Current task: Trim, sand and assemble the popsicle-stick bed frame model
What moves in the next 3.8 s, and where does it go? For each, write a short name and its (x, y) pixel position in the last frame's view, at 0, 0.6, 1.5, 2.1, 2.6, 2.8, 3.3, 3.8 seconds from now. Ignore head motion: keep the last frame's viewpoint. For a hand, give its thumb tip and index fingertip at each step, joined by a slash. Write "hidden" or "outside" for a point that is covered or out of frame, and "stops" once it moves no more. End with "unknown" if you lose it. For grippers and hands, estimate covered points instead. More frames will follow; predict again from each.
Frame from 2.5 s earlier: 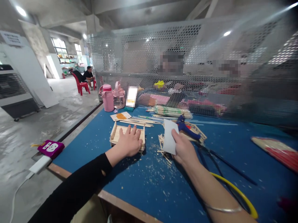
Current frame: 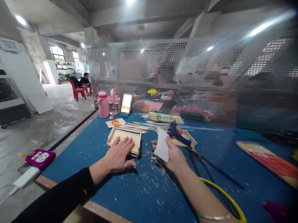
white and orange sandpaper sheet: (162, 144) (161, 143) (160, 145) (153, 150) stops
left hand: (138, 167)/(135, 143) (134, 142)/(132, 135) (121, 135)/(126, 126) (133, 151)/(131, 153) (106, 136)/(106, 135) (110, 144)/(111, 143) (112, 147)/(112, 146) (112, 145)/(112, 146)
right hand: (163, 137)/(156, 135) (163, 137)/(155, 136) (161, 139)/(154, 139) (153, 141)/(145, 141) (155, 141)/(147, 139) stops

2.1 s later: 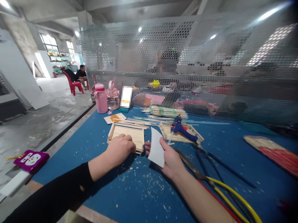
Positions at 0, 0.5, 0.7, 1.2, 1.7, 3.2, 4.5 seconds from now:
wooden stick bed frame model: (128, 136) (126, 137) (126, 136) (129, 137) (129, 137) (129, 125) (130, 126)
white and orange sandpaper sheet: (157, 147) (158, 146) (155, 147) (157, 145) (155, 147) (191, 132) (115, 136)
left hand: (134, 149)/(133, 151) (105, 133)/(105, 132) (109, 142)/(110, 140) (111, 145)/(112, 143) (112, 143)/(112, 144) (119, 131)/(122, 125) (127, 137)/(132, 137)
right hand: (157, 138)/(148, 138) (159, 137)/(151, 135) (155, 139)/(147, 135) (158, 137)/(149, 134) (157, 139)/(149, 134) (173, 138)/(175, 129) (124, 141)/(114, 137)

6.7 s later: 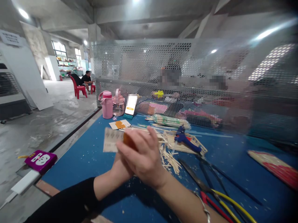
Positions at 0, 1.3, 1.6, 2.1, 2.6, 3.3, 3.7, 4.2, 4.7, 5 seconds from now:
wooden stick bed frame model: (133, 133) (146, 153) (144, 149) (126, 137) stops
white and orange sandpaper sheet: (121, 141) (165, 146) (176, 142) (151, 156) (150, 159) (152, 156) (151, 153) (151, 154) (149, 154) (152, 153)
left hand: (140, 150)/(139, 144) (135, 139)/(148, 143) (138, 145)/(146, 145) (134, 139)/(135, 137) (133, 138)/(134, 136) (133, 138)/(134, 136) (134, 139)/(135, 137) (134, 138)/(134, 136) (133, 138)/(133, 135) (136, 141)/(137, 138)
right hand: (127, 143)/(122, 138) (169, 145)/(159, 142) (175, 145)/(172, 138) (146, 167)/(143, 154) (147, 167)/(145, 155) (147, 167)/(145, 154) (149, 166)/(146, 154) (149, 166)/(147, 154) (147, 167)/(144, 155) (147, 167)/(144, 155)

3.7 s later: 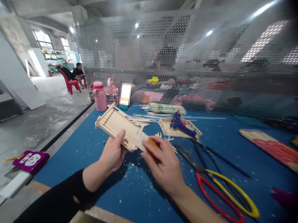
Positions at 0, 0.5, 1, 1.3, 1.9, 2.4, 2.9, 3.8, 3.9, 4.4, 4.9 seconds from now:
wooden stick bed frame model: (120, 127) (120, 127) (119, 126) (120, 128) (122, 126) (130, 135) (126, 136) (136, 146) (135, 145) (136, 147) (136, 150)
white and orange sandpaper sheet: (146, 142) (146, 143) (144, 143) (147, 142) (136, 153) (156, 135) (148, 142) (163, 121) (156, 115) (154, 119) (140, 124)
left hand: (128, 128)/(129, 127) (127, 128)/(128, 126) (126, 128)/(128, 125) (129, 131)/(131, 128) (126, 128)/(130, 126) (116, 125)/(133, 127) (127, 136)/(131, 129) (132, 140)/(130, 132) (132, 139)/(130, 130) (132, 138)/(130, 130) (135, 141)/(134, 131)
right hand: (144, 155)/(141, 143) (145, 155)/(142, 143) (142, 156)/(139, 144) (142, 156)/(139, 144) (141, 160)/(137, 147) (157, 145)/(154, 135) (152, 151)/(150, 140) (160, 130)/(159, 119) (155, 127)/(152, 116) (148, 133)/(146, 123) (140, 134)/(136, 126)

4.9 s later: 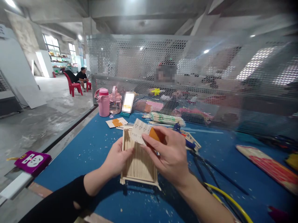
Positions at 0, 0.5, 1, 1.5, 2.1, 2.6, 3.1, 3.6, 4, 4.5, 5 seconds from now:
wooden stick bed frame model: (140, 159) (141, 162) (143, 166) (141, 150) (138, 152) (133, 153) (118, 142) (119, 143) (118, 143) (124, 140) (131, 147)
white and orange sandpaper sheet: (145, 133) (138, 123) (134, 127) (162, 141) (151, 143) (143, 138) (143, 157) (141, 158) (143, 164) (164, 145) (171, 145)
left hand: (139, 149)/(138, 139) (138, 153)/(138, 143) (139, 154)/(139, 144) (128, 134)/(140, 137) (131, 137)/(149, 145) (123, 132)/(138, 141) (117, 130)/(119, 128) (120, 130)/(119, 127) (119, 130)/(118, 126) (136, 142)/(130, 123) (139, 173)/(142, 139)
right hand: (145, 143)/(141, 135) (134, 137)/(131, 131) (132, 137)/(129, 132) (166, 139)/(157, 136) (156, 140)/(147, 141) (145, 144)/(141, 139) (143, 169)/(135, 157) (145, 169)/(135, 158) (144, 171)/(135, 158) (165, 157)/(159, 148) unknown

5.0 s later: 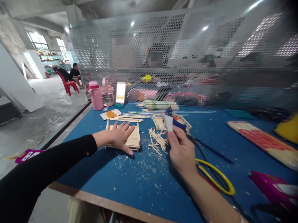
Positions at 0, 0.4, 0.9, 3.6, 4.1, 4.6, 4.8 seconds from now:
wooden stick bed frame model: (124, 135) (123, 135) (122, 133) (135, 134) (131, 131) (127, 129) (121, 123)
white and orange sandpaper sheet: (157, 126) (163, 126) (160, 130) (111, 161) (118, 163) (137, 134) (137, 144)
left hand: (132, 156)/(135, 127) (137, 158)/(134, 130) (137, 158)/(132, 135) (128, 139)/(132, 134) unknown

